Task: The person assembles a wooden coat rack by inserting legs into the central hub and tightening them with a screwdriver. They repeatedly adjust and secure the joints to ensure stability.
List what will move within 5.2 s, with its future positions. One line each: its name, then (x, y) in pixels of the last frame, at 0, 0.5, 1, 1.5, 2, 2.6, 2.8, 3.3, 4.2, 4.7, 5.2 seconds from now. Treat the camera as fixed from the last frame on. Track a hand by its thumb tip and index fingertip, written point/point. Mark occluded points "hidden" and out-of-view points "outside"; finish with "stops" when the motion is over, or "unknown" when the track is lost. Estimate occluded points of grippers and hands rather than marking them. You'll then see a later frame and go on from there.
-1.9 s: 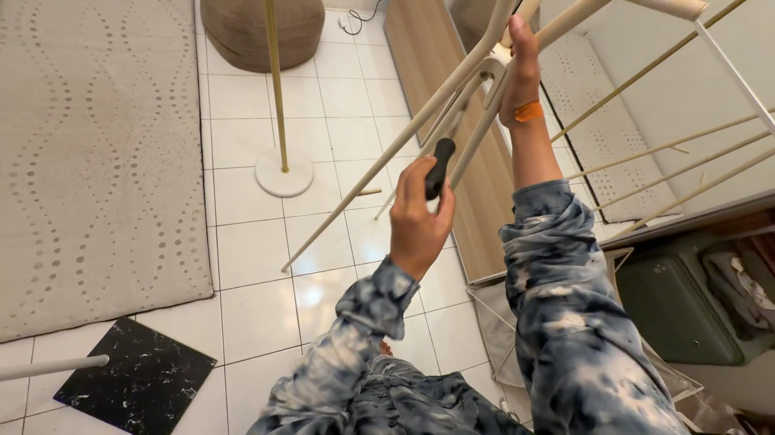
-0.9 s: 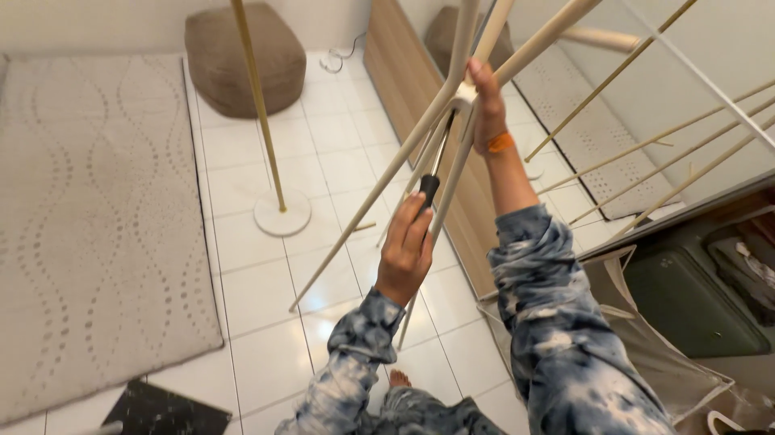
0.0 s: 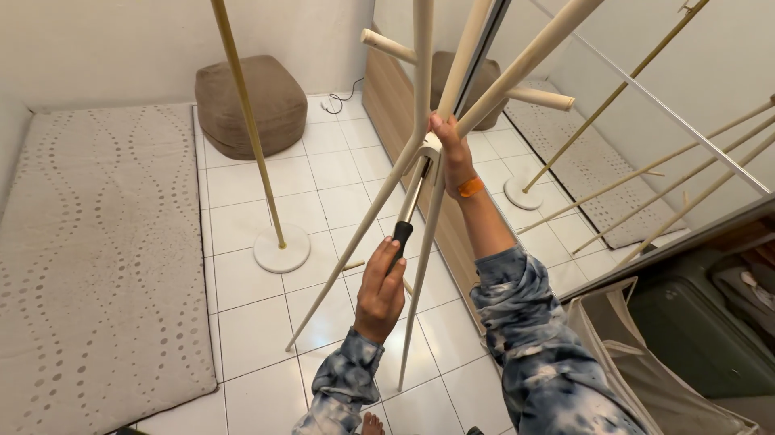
left hand: (396, 268)/(403, 261) (390, 263)/(396, 255) (392, 261)/(395, 249) (385, 244)/(400, 258) (377, 237)/(388, 244) (372, 238)/(394, 245) (383, 236)/(388, 240) (374, 232)/(392, 233) (404, 229)/(404, 235) (386, 225)/(402, 228) (394, 227)/(389, 217)
right hand: (437, 122)/(428, 129) (440, 126)/(430, 132) (444, 125)/(430, 125) (439, 122)/(427, 124) (433, 129)/(424, 142) (431, 167)/(438, 151) (431, 168)/(439, 153) (431, 168)/(433, 158) (442, 162)/(432, 162) (442, 159)/(436, 160) (443, 156)/(437, 157)

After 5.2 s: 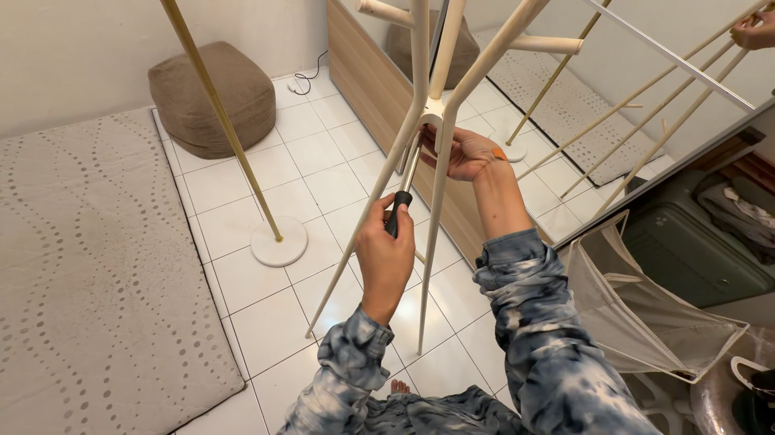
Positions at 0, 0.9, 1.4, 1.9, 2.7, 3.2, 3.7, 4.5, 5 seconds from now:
black-handled screwdriver: (403, 196) (404, 192) (409, 193) (417, 196) (413, 195) (408, 197) (383, 220) (406, 195) (416, 192)
left hand: (403, 207)/(396, 197) (411, 210)/(403, 189) (408, 205)/(402, 193) (421, 208)/(418, 212) (395, 201)/(422, 208) (398, 203)/(418, 217) (379, 229)/(387, 241) (414, 218)/(396, 200) (396, 203)/(420, 201)

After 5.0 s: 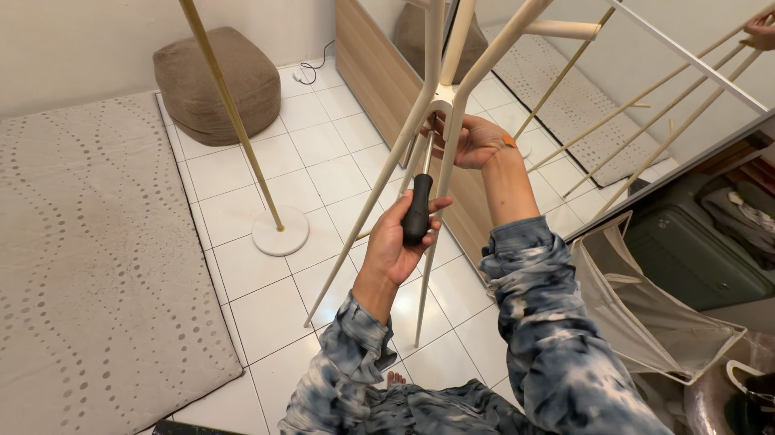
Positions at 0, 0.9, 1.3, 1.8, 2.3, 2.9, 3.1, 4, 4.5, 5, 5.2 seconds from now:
black-handled screwdriver: (423, 181) (419, 181) (424, 182) (421, 179) (424, 178) (424, 193) (427, 209) (557, 365) outside outside (566, 419)
small metal screw: hidden hidden hidden hidden hidden hidden hidden (586, 363) outside outside hidden
left hand: (402, 191)/(426, 191) (414, 199)/(420, 206) (413, 201)/(421, 205) (407, 199)/(418, 209) (399, 199)/(437, 204) (399, 217)/(435, 223) (406, 233)/(434, 239) (523, 368)/(528, 372) outside outside (532, 420)/(542, 402)
right hand: (445, 110)/(437, 112) (444, 110)/(438, 113) (443, 109)/(437, 110) (444, 109)/(437, 111) (448, 110)/(437, 113) (448, 120)/(440, 122) (455, 136)/(445, 133) (592, 377)/(590, 367) outside outside outside

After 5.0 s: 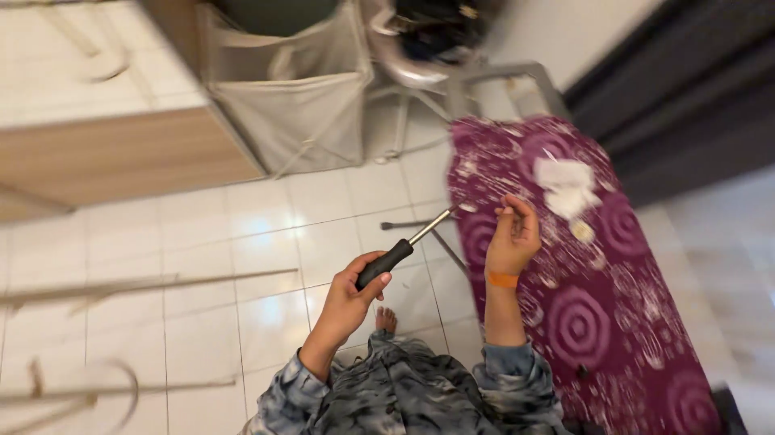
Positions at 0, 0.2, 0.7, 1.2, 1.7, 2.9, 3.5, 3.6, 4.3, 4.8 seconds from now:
cream wooden coat rack: (97, 338) (97, 338) (97, 338) outside outside outside outside outside outside outside
black-handled screwdriver: (404, 247) (341, 264) outside outside outside outside outside outside outside outside
left hand: (389, 276)/(389, 256) (328, 299)/(324, 274) outside outside outside outside outside outside outside outside
right hand: (505, 209)/(507, 199) (420, 197)/(420, 185) outside outside outside outside outside outside outside outside

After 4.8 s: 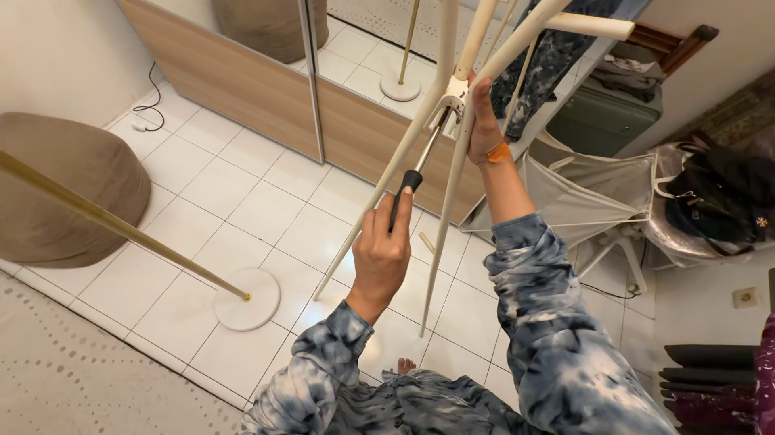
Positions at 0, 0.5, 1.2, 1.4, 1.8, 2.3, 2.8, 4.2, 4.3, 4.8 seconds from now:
cream wooden coat rack: (455, 97) (452, 91) (446, 85) (448, 82) (445, 70) (426, 89) (404, 127) (392, 153) (390, 151) (398, 148)
black-handled screwdriver: (414, 175) (419, 166) (439, 155) (440, 154) (435, 146) (444, 160) (453, 204) (438, 212) (429, 213) (431, 205)
left hand: (397, 217)/(403, 188) (400, 206)/(411, 175) (443, 174)/(427, 153) (445, 174)/(429, 154) (444, 162)/(428, 150) (454, 186)/(436, 168) (462, 234)/(440, 217) (446, 238)/(438, 247) (439, 235)/(431, 242) (458, 232)/(434, 233)
right hand: (489, 84)/(448, 68) (484, 77)/(444, 67) (496, 55)/(444, 62) (490, 51)/(446, 67) (493, 48)/(442, 56) (427, 39)/(417, 71) (403, 81)/(371, 101) (400, 111)/(370, 132) stops

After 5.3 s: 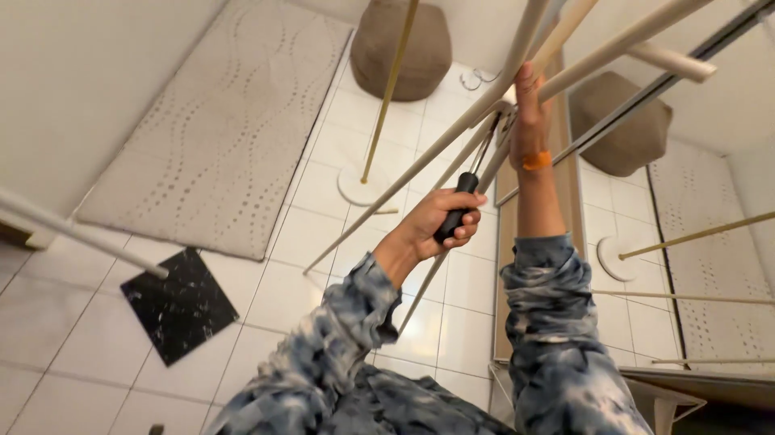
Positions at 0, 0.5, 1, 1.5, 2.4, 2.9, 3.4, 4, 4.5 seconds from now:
black-handled screwdriver: (470, 179) (468, 175) (464, 179) (463, 174) (461, 161) stops
left hand: (481, 197)/(472, 201) (470, 200)/(453, 184) (466, 208)/(450, 198) (437, 180)/(449, 203) (450, 187)/(437, 185) (453, 198)/(433, 183) (449, 188)/(444, 191) (438, 183)/(451, 193) (451, 191)/(442, 185)
right hand: (531, 68)/(510, 70) (532, 77)/(509, 83) (533, 74)/(510, 85) (530, 75)/(513, 75) (530, 74)/(513, 80) (531, 71)/(512, 84) (523, 63)/(502, 86) (528, 68)/(508, 94) (556, 94)/(503, 99)

